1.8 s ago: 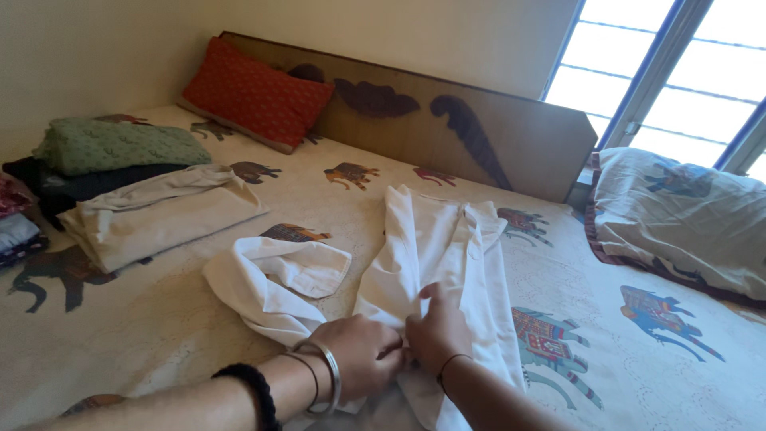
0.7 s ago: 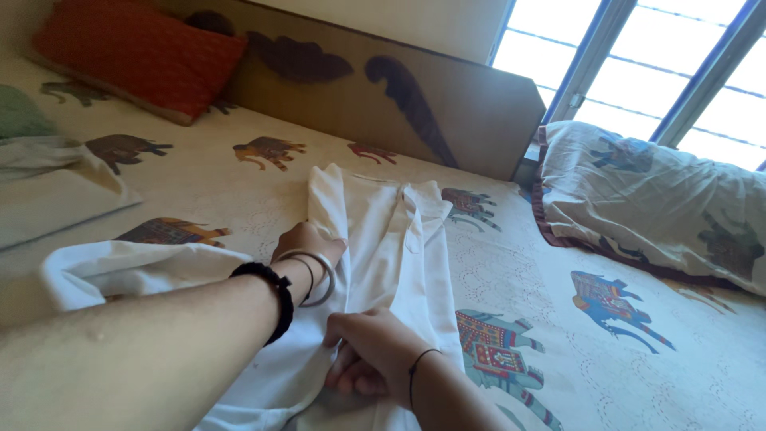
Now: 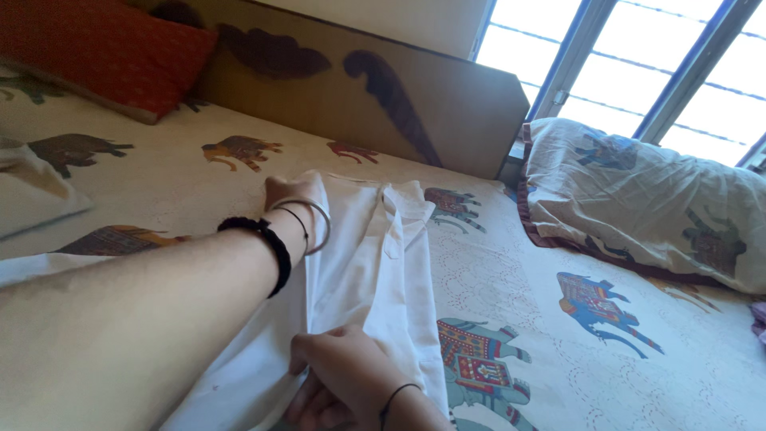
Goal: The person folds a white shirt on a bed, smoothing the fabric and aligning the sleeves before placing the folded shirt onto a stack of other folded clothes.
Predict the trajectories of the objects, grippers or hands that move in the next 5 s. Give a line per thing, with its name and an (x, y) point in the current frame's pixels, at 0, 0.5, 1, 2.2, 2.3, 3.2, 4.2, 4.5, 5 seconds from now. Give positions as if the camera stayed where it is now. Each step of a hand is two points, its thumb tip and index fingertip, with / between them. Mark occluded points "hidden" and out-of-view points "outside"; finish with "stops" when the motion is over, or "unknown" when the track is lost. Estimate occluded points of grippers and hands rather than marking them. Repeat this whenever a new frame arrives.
white button-up shirt: (335, 317) (352, 313) (357, 306) (345, 320) (348, 321) (327, 379) (293, 409) (302, 388) (325, 387)
left hand: (311, 182)/(289, 191) (356, 150)/(365, 155) (363, 200)/(363, 200) (352, 291)/(340, 303) (355, 305)/(339, 330) (315, 390)/(309, 389) outside (25, 318)/outside (313, 302)/(315, 278)
right hand: (301, 358)/(296, 381) (297, 356)/(301, 378) (296, 355)/(296, 374) (317, 359)/(308, 362) (325, 365)/(320, 371) (316, 419)/(343, 378) outside outside/(335, 417) (379, 356)/(347, 379)

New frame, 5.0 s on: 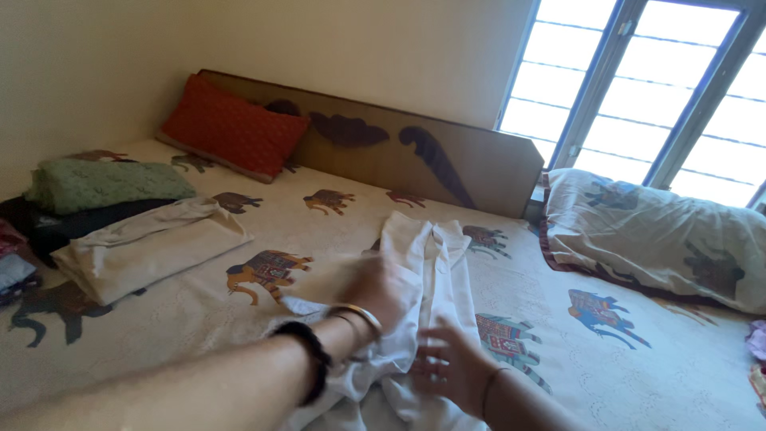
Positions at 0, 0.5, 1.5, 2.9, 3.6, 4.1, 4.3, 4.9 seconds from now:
white button-up shirt: (407, 335) (419, 369) (416, 372) (407, 365) (400, 332) (400, 339) (400, 342) (406, 339)
left hand: (403, 288)/(400, 278) (355, 383)/(358, 348) outside/(359, 418) outside/(399, 425) (387, 416)/(387, 405) (407, 394)/(379, 400) (381, 391)/(368, 399) (373, 372)/(376, 366)
right hand: (435, 321)/(416, 337) (477, 351)/(460, 350) (517, 367)/(505, 366) (488, 230)/(491, 240) (394, 336)/(400, 319) (422, 333)/(417, 344) (432, 335)/(427, 345) (416, 339)/(412, 348)

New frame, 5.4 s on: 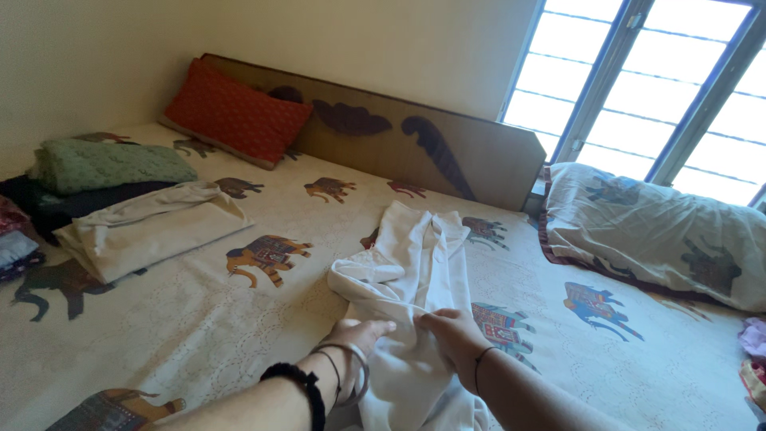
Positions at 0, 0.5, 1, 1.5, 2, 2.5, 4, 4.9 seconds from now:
left hand: (392, 322)/(390, 336) (384, 329)/(381, 330) (389, 312)/(398, 323) (373, 306)/(375, 309) (383, 335)/(388, 329) (378, 313)/(384, 328) (393, 335)/(391, 341) (404, 326)/(409, 338)
right hand: (421, 318)/(418, 327) (415, 309)/(412, 316) (413, 300)/(401, 311) (435, 312)/(425, 322) (402, 307)/(396, 326) (425, 310)/(413, 321) (425, 317)/(422, 320) (418, 339)/(428, 347)

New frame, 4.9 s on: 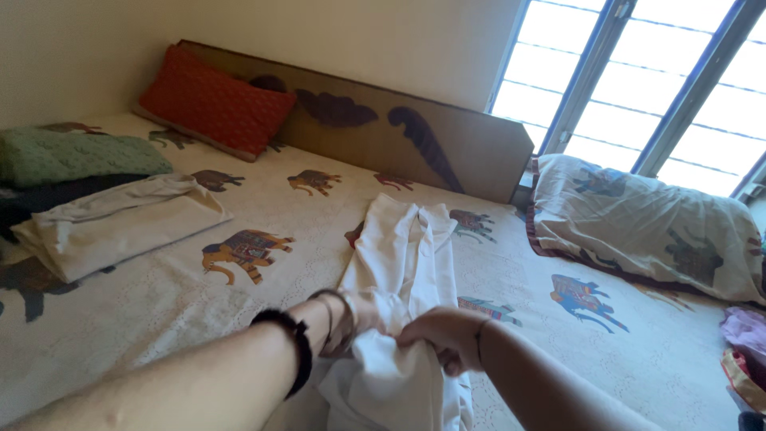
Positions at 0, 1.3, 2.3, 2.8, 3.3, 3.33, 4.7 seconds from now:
white button-up shirt: (397, 317) (398, 307) (403, 294) (400, 289) (391, 306) (391, 308) (389, 374)
left hand: (388, 325)/(393, 336) (387, 298)/(378, 257) (419, 235)/(417, 224) (410, 268)/(402, 255) (400, 307)/(388, 291) (399, 311)/(387, 293) (341, 367)/(335, 338)
right hand: (401, 339)/(412, 347) (399, 299)/(404, 270) (406, 287)/(414, 270) (396, 295)/(404, 272) (395, 336)/(404, 303) (396, 337)/(404, 303) (443, 373)/(428, 362)

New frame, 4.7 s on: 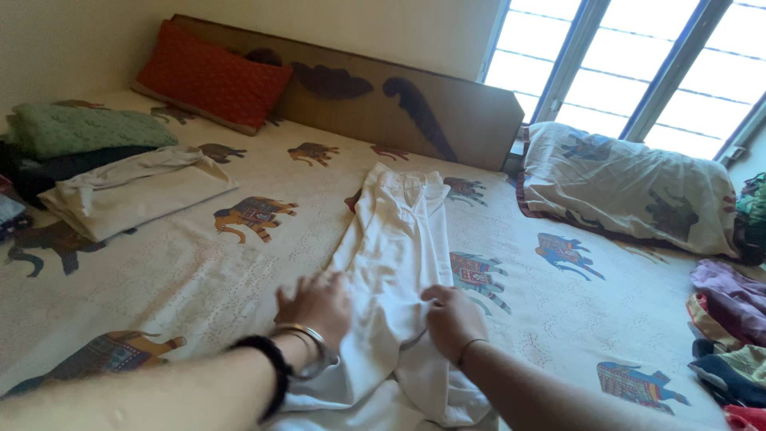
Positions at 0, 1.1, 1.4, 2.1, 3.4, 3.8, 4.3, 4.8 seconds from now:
white button-up shirt: (389, 305) (384, 298) (386, 301) (386, 321) stops
left hand: (348, 298)/(342, 277) (328, 318)/(356, 312) (360, 286)/(363, 295) (374, 330)/(386, 323) (355, 293)/(365, 271) (351, 271)/(357, 280) (343, 295)/(371, 275) (343, 261)/(354, 268)
right hand: (435, 305)/(422, 298) (432, 328)/(403, 307) (420, 290)/(423, 309) (420, 339)/(403, 360) (433, 297)/(418, 285) (434, 287)/(412, 298) (446, 300)/(436, 260) (434, 283)/(416, 293)

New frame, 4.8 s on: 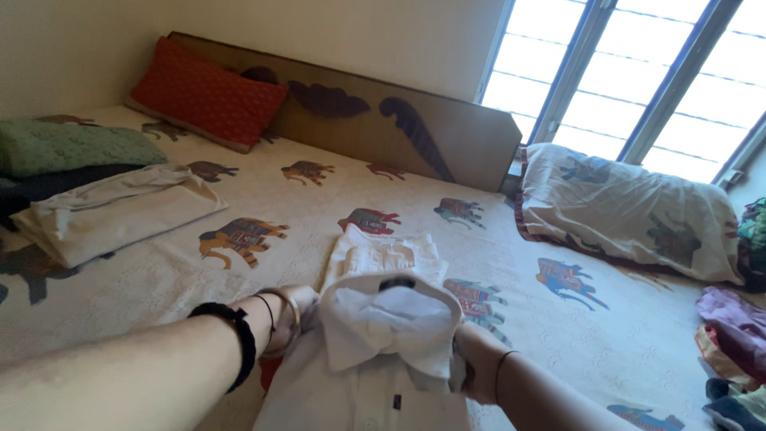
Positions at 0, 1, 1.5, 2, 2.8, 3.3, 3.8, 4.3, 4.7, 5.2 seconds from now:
white button-up shirt: (373, 365) (372, 349) (372, 338) (375, 339) (381, 334) (381, 318) (380, 309) (378, 318) (381, 317) (385, 315)
left hand: (332, 296)/(344, 304) (332, 271)/(347, 292) (350, 270)/(354, 258) (350, 284)/(352, 299) (367, 267)/(370, 274) (356, 254)/(359, 257) (357, 236)/(360, 244) (348, 259)/(341, 258) (344, 252)/(318, 242) (357, 250)/(351, 258)
right hand: (430, 322)/(411, 332) (438, 298)/(428, 317) (433, 286)/(423, 278) (435, 304)/(429, 308) (431, 288)/(425, 275) (431, 276)/(425, 280) (431, 283)/(418, 264) (433, 271)/(430, 283) (442, 262)/(437, 276) (443, 278)/(444, 262)

